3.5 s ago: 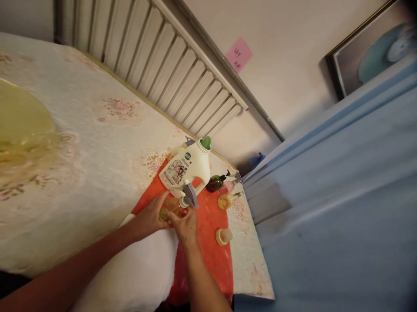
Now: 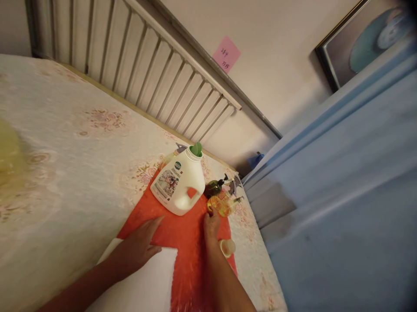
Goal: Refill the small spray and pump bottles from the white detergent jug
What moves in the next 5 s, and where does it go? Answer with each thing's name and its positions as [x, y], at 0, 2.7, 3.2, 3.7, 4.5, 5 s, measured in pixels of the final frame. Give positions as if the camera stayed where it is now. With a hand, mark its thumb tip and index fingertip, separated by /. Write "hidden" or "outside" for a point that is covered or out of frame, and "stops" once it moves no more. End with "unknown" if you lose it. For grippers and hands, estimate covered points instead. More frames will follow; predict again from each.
yellow ribbed plastic bottle: [167, 159] [167, 159] [167, 159] [175, 179] [195, 230] [169, 239]
gray and peach spray head with tube: [180, 148] [180, 148] hidden hidden [231, 212] [211, 222]
left hand: [156, 242]/[162, 218] [155, 253]/[163, 222] [154, 252]/[162, 222] [156, 249]/[163, 221] [161, 246]/[169, 215] unknown

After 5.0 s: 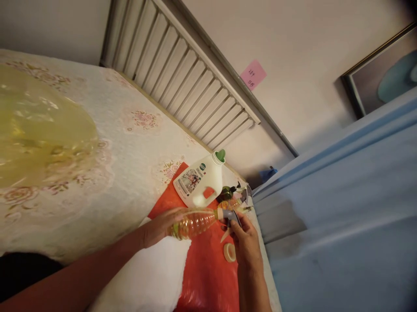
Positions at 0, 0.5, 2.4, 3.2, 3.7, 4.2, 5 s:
yellow ribbed plastic bottle: [194, 224] [193, 221] hidden [191, 249] [192, 248] stops
gray and peach spray head with tube: [230, 217] [228, 210] [229, 217] [240, 219] [257, 223] [265, 225] [273, 227]
right hand: [230, 219]/[231, 212] [241, 223]/[247, 220] [222, 224]/[225, 215] [234, 226]/[239, 221] [247, 228]/[252, 221] [253, 228]/[264, 219] [262, 231]/[268, 229]

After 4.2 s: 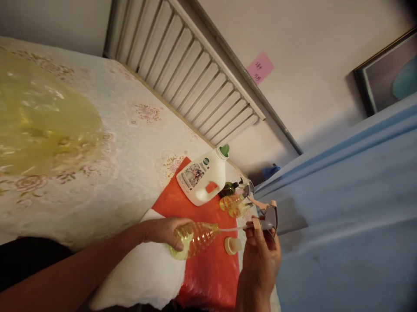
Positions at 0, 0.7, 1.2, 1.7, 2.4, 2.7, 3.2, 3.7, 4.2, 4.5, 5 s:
yellow ribbed plastic bottle: [194, 239] [194, 237] [194, 235] [191, 221] [189, 206] [188, 205] [187, 208] stops
gray and peach spray head with tube: [268, 219] [277, 221] [273, 221] [277, 224] [257, 223] [237, 222] [225, 213] [216, 206] stops
right hand: [256, 222]/[267, 214] [265, 226]/[271, 224] [262, 225]/[268, 220] [264, 226]/[273, 222] [250, 230]/[254, 228] [232, 227]/[235, 224] unknown

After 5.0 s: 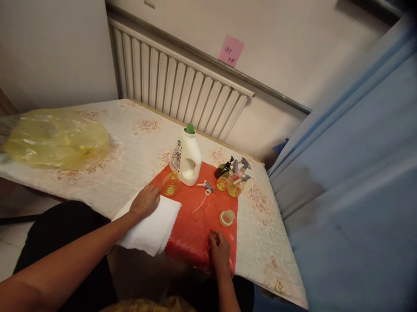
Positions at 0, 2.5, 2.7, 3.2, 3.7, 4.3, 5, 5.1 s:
translucent pale green jug cap: [227, 218] [216, 224] [214, 226] [213, 227] [208, 227] [191, 230] [187, 235] [186, 235]
left hand: [158, 194]/[159, 197] [158, 194]/[158, 196] [158, 194]/[158, 196] [158, 194]/[159, 196] [167, 202]/[168, 194] [185, 246]/[191, 217] [181, 251]/[185, 231] [180, 251]/[182, 236]
right hand: [211, 234]/[210, 231] [221, 220]/[215, 219] [220, 223]/[218, 219] [215, 229]/[221, 217] [210, 230]/[216, 216] [196, 231]/[195, 225] [191, 233]/[190, 229] [190, 234]/[189, 229]

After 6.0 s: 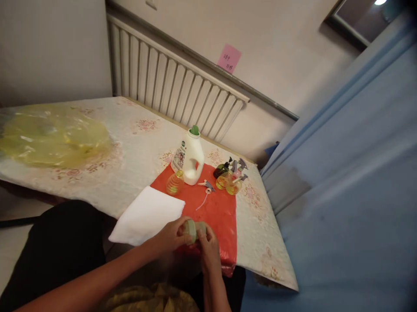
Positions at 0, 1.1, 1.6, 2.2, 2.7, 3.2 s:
translucent pale green jug cap: [194, 231] [193, 232] [193, 232] [189, 233] [186, 235] [184, 235]
left hand: [191, 238]/[193, 223] [191, 221]/[191, 221] [186, 222]/[187, 222] [183, 244]/[191, 224] [182, 252]/[189, 235] [180, 250]/[183, 239]
right hand: [199, 228]/[196, 224] [197, 231]/[198, 222] [196, 232]/[197, 221] [190, 237]/[196, 222] [187, 239]/[192, 224] [186, 238]/[191, 225]

